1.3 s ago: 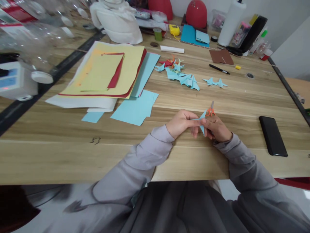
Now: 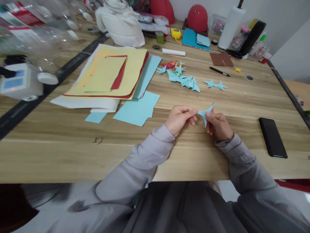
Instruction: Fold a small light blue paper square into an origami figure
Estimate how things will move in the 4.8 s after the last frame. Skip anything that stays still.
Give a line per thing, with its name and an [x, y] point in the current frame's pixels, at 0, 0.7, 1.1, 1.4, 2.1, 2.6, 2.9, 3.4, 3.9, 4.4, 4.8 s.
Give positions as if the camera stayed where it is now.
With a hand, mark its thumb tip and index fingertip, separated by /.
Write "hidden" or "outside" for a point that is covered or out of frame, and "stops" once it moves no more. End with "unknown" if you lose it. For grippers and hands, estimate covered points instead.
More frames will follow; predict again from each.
light blue folded paper figure: [205, 115] [203, 114] [199, 110] [201, 113] [201, 120] [201, 121] [201, 122] [201, 122] [200, 120] [198, 121] [197, 121]
left hand: [202, 110]/[196, 116] [207, 122]/[206, 116] [199, 111]/[198, 113] [203, 113]/[201, 114] [204, 119]/[201, 116] [201, 117]/[202, 116] [206, 117]/[203, 117] [204, 122]/[202, 118] [202, 119]/[202, 116] [201, 118]/[199, 115] [201, 116]/[199, 116]
right hand: [206, 113]/[206, 128] [197, 122]/[203, 127] [201, 118]/[207, 125] [203, 114]/[205, 117] [202, 119]/[205, 119] [205, 119]/[206, 118] [204, 120]/[203, 122] [201, 119]/[204, 119] [202, 118]/[201, 118] [200, 120]/[198, 119] [199, 121]/[197, 121]

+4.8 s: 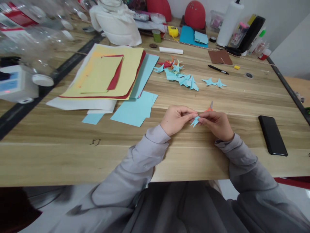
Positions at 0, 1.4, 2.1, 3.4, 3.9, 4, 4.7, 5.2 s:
left hand: [199, 115]/[198, 116] [201, 118]/[199, 117] [196, 122]/[197, 122] [199, 118]/[197, 120] [197, 116]/[197, 121] [198, 114]/[197, 121] [199, 117]/[198, 117] [200, 118]/[199, 119]

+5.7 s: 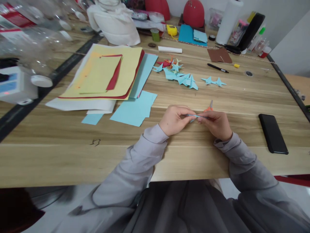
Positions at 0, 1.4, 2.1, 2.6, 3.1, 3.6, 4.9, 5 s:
light blue folded paper figure: [196, 116] [193, 120] [193, 120] [192, 120] [192, 121] [192, 122] [191, 120] [193, 117]
left hand: [198, 117]/[198, 118] [201, 115]/[198, 119] [203, 113]/[200, 119] [203, 113]/[200, 119] [204, 114]/[198, 122] [204, 115]/[197, 124] [199, 116]/[198, 121] [199, 118]/[198, 118]
right hand: [197, 119]/[194, 118] [200, 115]/[199, 114] [200, 116]/[201, 116] stops

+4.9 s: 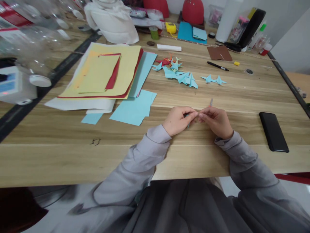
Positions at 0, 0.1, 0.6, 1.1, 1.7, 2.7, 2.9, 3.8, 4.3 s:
light blue folded paper figure: [191, 118] [193, 115] [193, 114] [193, 114] [194, 113] [197, 114] [196, 114] [194, 114] [194, 116]

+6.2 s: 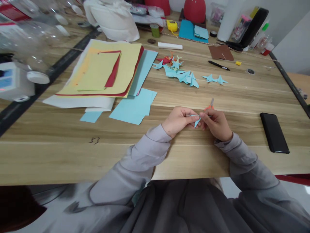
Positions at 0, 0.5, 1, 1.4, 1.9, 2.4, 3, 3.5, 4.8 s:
light blue folded paper figure: [197, 120] [197, 120] [195, 112] [198, 116] [198, 114] [199, 117] [201, 109] [201, 115] [198, 111]
left hand: [205, 119]/[200, 122] [205, 118]/[201, 121] [202, 116]/[199, 115] [200, 114]/[199, 117] [200, 114]/[199, 115] [201, 116]/[199, 118] [202, 109]/[197, 110] [204, 111]/[200, 114] [203, 114]/[206, 114]
right hand: [199, 114]/[202, 123] [200, 113]/[202, 121] [198, 114]/[198, 116] [199, 115]/[196, 115] [202, 114]/[199, 117] [202, 115]/[199, 118] [204, 110]/[204, 107] [199, 114]/[203, 117] [202, 115]/[201, 111]

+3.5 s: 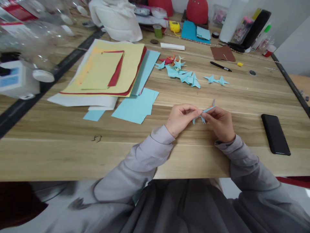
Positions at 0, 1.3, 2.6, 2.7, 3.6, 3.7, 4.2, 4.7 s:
left hand: [205, 112]/[201, 114] [204, 115]/[207, 115] [208, 116]/[205, 120] [209, 116]/[205, 119] [207, 118]/[206, 121] [206, 117]/[206, 121] [206, 117]/[206, 115] [209, 120]/[203, 123]
right hand: [200, 114]/[204, 118] [204, 115]/[203, 111] [203, 115]/[204, 118] [203, 115]/[203, 116] [207, 112]/[207, 118] [209, 109]/[206, 116] [205, 111]/[208, 117] [203, 116]/[206, 122]

